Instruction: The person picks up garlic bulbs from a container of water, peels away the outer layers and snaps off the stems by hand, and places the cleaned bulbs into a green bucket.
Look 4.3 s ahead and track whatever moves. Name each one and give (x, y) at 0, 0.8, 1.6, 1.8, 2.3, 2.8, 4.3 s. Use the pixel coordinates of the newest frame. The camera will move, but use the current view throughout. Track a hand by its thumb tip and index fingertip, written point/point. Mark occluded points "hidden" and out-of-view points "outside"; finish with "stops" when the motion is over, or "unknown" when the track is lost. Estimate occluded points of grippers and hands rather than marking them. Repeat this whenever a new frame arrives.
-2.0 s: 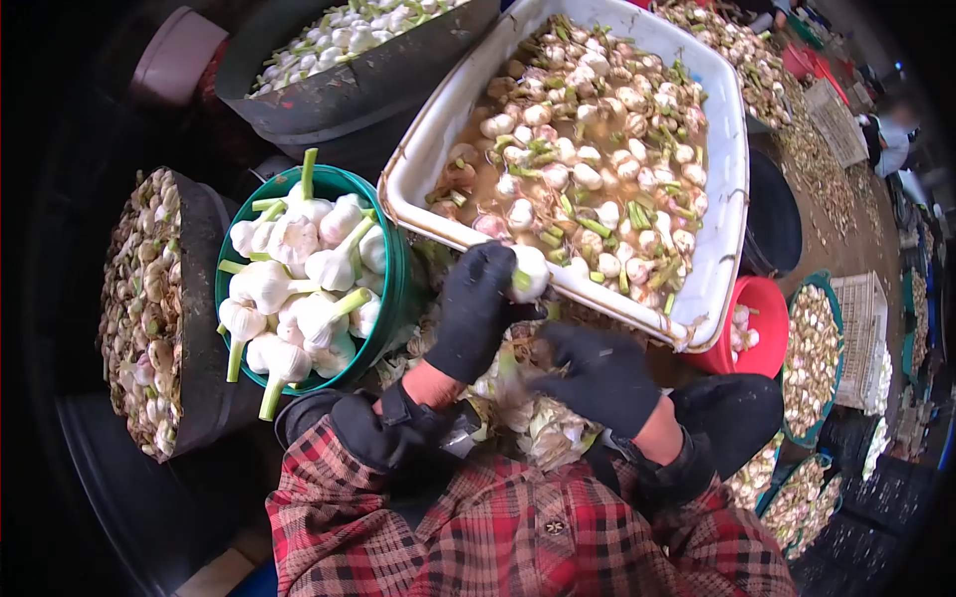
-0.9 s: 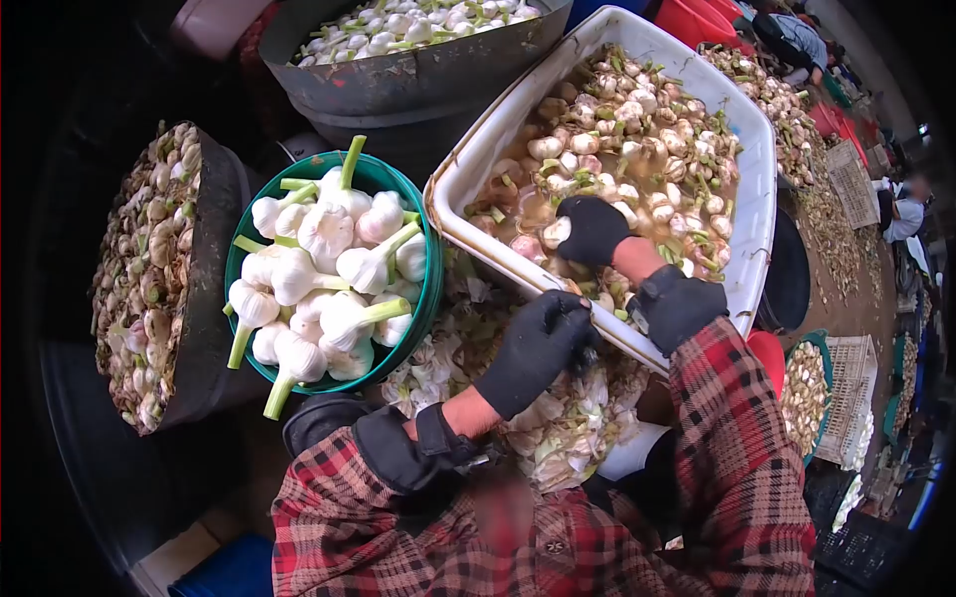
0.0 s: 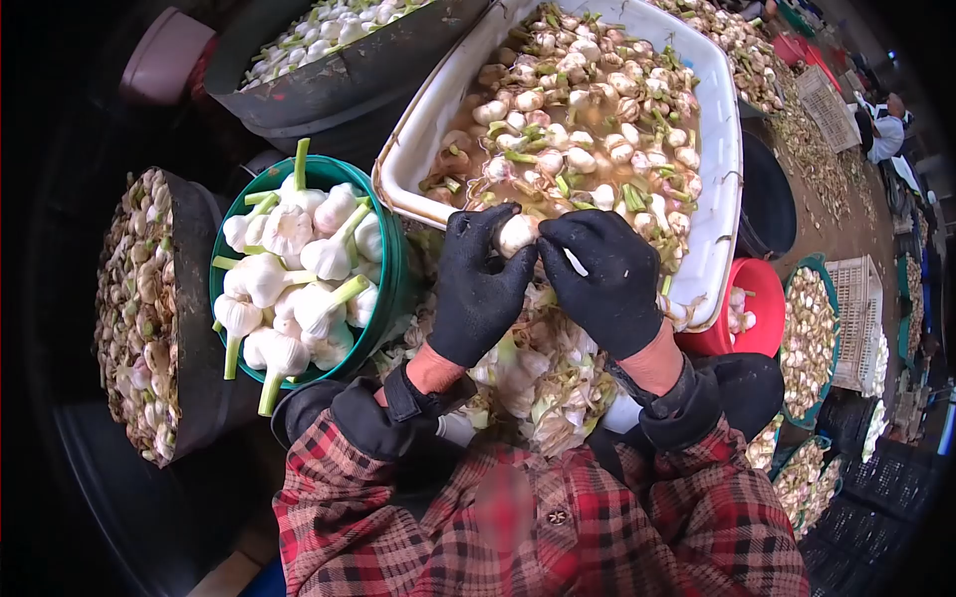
small garlic bulb with green stem: (517, 234) (546, 253) (563, 300) (559, 288) (558, 297) (559, 297) (503, 311)
left hand: (528, 249)/(513, 213) (541, 260)/(549, 221) (571, 331)/(576, 271) (573, 308)/(565, 239) (569, 317)/(566, 265) (571, 328)/(569, 263) (500, 237)/(506, 222)
right hand: (553, 246)/(551, 229) (605, 255)/(602, 241) (585, 284)/(592, 275) (582, 287)/(584, 275) (581, 277)/(577, 276) (583, 280)/(575, 289) (524, 200)/(529, 188)

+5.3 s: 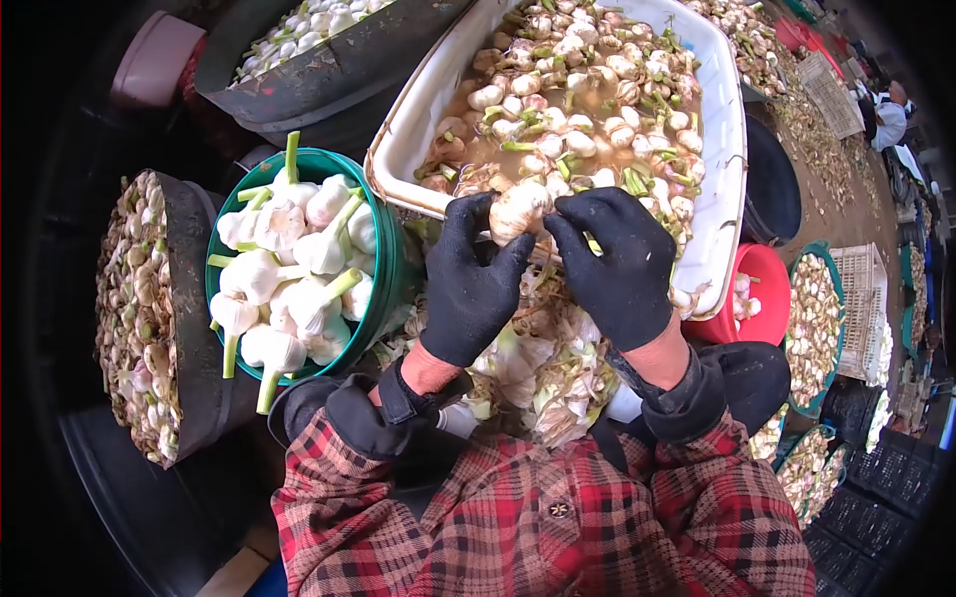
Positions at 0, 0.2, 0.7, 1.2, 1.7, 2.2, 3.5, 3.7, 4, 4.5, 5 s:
large tan garlic bulb with green stem: (520, 212) (531, 224) (544, 235) (534, 227) (545, 241) (540, 236) (551, 241) (554, 248) (552, 255) (552, 264) (552, 270)
left hand: (527, 235)/(495, 198) (533, 247)/(510, 207) (542, 258)/(524, 214) (526, 253)/(508, 211) (537, 264)/(525, 220) (533, 262)/(518, 228) (532, 250)/(551, 218) (534, 254)/(563, 243) (545, 260)/(568, 270) (553, 266)/(565, 276) (553, 275)/(568, 279)
right hand: (561, 220)/(568, 211) (576, 238)/(575, 228) (589, 234)/(599, 235) (577, 243)/(582, 234) (581, 256)/(590, 255) (574, 250)/(582, 245) (626, 248)/(624, 228) (590, 262)/(594, 242) (586, 267)/(588, 256) (578, 287)/(588, 271) (581, 285)/(584, 276)

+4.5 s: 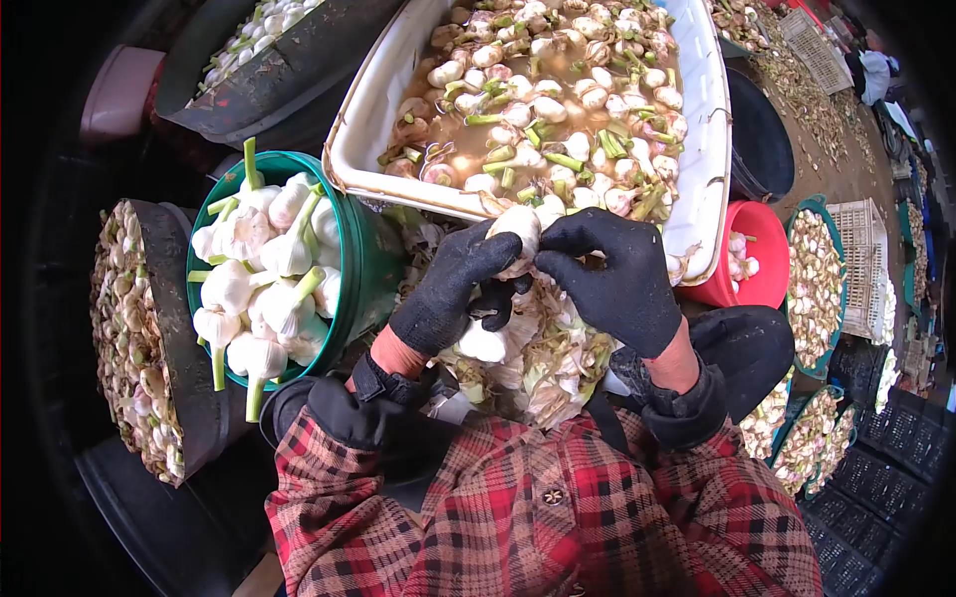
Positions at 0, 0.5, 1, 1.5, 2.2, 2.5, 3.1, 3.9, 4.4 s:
large tan garlic bulb with green stem: (514, 239) (516, 245) (513, 241) (515, 252) (525, 248) (538, 274) (537, 246) (507, 247) (518, 287)
left hand: (511, 242)/(531, 250) (514, 251)/(536, 254) (523, 255)/(533, 236) (529, 275)/(532, 220) (535, 254)/(531, 240) (543, 315)/(542, 210) (526, 283)/(548, 208) (492, 217)/(491, 214) (520, 254)/(509, 249)
right hand: (546, 261)/(554, 242) (550, 258)/(553, 249) (548, 265)/(548, 248) (558, 260)/(558, 252) (565, 242)/(568, 241) (571, 248)/(567, 254) (578, 219)/(562, 224) (516, 335)/(522, 304) (546, 280)/(550, 268)

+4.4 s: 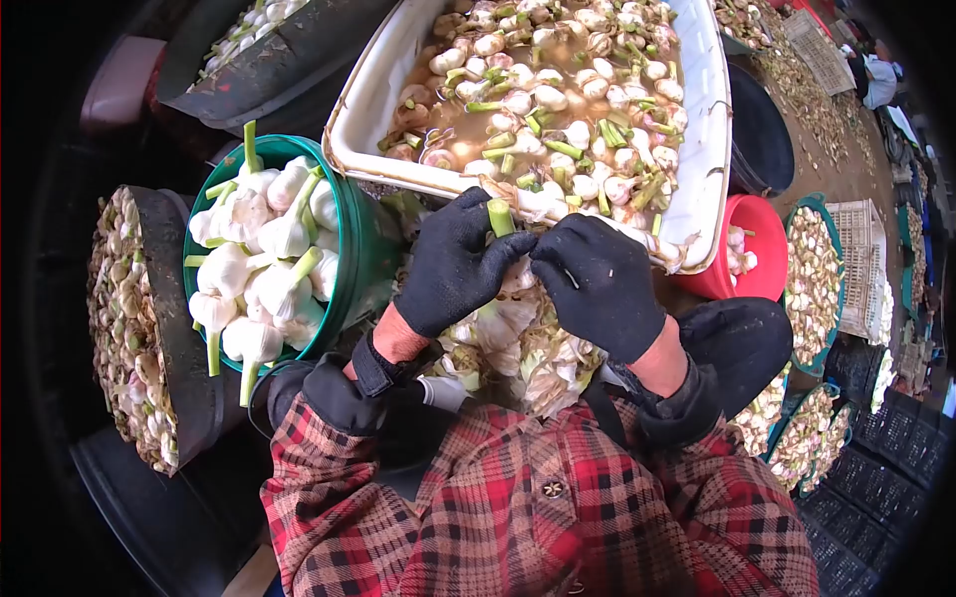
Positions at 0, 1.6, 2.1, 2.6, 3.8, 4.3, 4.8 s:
small garlic bulb with green stem: hidden (485, 289) outside hidden hidden hidden hidden
large tan garlic bulb with green stem: (517, 269) (495, 225) outside hidden hidden hidden hidden
pale garlic bulb with long green stem: hidden hidden hidden hidden (473, 186) (489, 202) (493, 193)
left hand: (520, 236)/(509, 231) (477, 205)/(475, 193) unknown
right hand: (546, 262)/(550, 249) (587, 293)/(573, 273) (591, 288)/(583, 272) (501, 152)/(499, 140) (512, 190)/(516, 180) (532, 201)/(539, 195) (578, 189)/(567, 169)

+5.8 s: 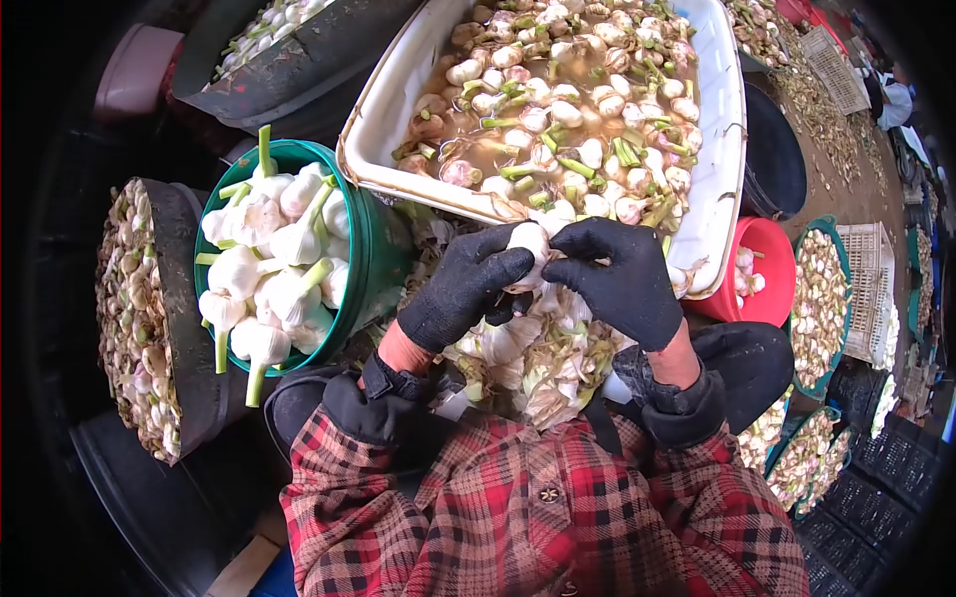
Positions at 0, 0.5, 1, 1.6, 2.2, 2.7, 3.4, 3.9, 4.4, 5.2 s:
pale garlic bulb with long green stem: (526, 252) (531, 262) (537, 276) (528, 255) (484, 253) (499, 305) (494, 280) (476, 277) (485, 303) (506, 325)
pinkish garlic bulb: (459, 173) (459, 173) (459, 173) (459, 173) (459, 173) (461, 172) (487, 201) (495, 216) (526, 243) (525, 263)
left hand: (530, 252)/(545, 249) (545, 279)/(547, 252) (548, 300)/(545, 239) (514, 263)/(530, 208) (486, 224)/(484, 224) (515, 243)/(526, 256) (504, 227)/(479, 187) (503, 243)/(474, 200) (509, 265)/(524, 211) (540, 284)/(543, 227)
right hand: (553, 269)/(558, 244) (565, 255)/(565, 249) (556, 264)/(561, 257) (595, 228)/(598, 229) (540, 357)/(525, 321) (471, 179)/(488, 164) (522, 207)/(522, 183) (534, 224)/(536, 221) (600, 220)/(595, 204) (564, 265)/(567, 256)

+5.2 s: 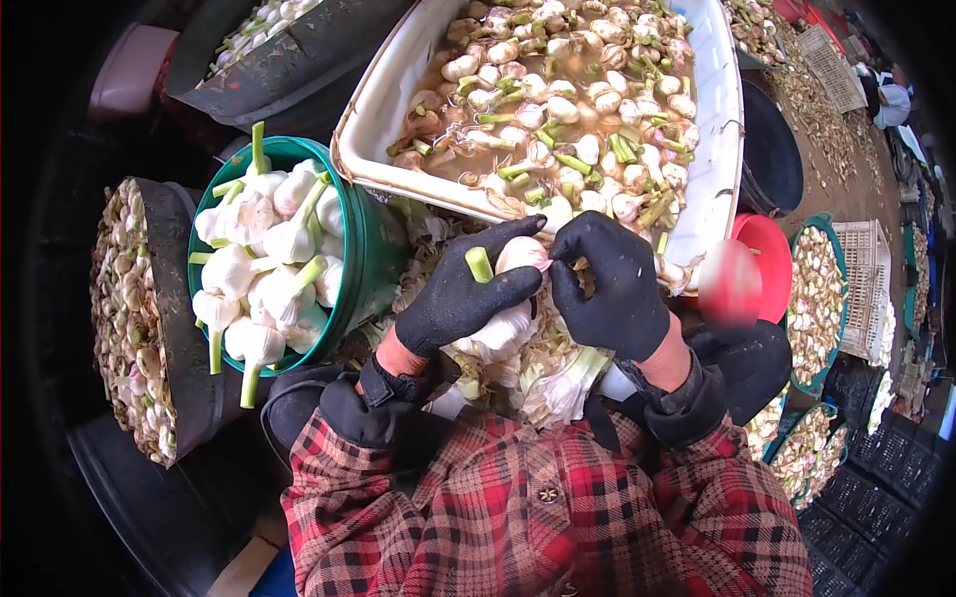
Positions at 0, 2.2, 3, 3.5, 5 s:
pale garlic bulb with long green stem: (503, 322) (507, 323) (512, 341) (521, 348) hidden
pinkish garlic bulb: (523, 260) (539, 259) (548, 288) (555, 297) hidden
left hand: (538, 281)/(540, 224) (517, 267)/(530, 229) (544, 286)/(550, 252) (565, 314)/(552, 269) (397, 56)/(383, 20)
right hand: (562, 261)/(566, 252) (588, 256)/(575, 259) (599, 266)/(607, 259) (574, 297)/(584, 264) (650, 200)/(644, 167)

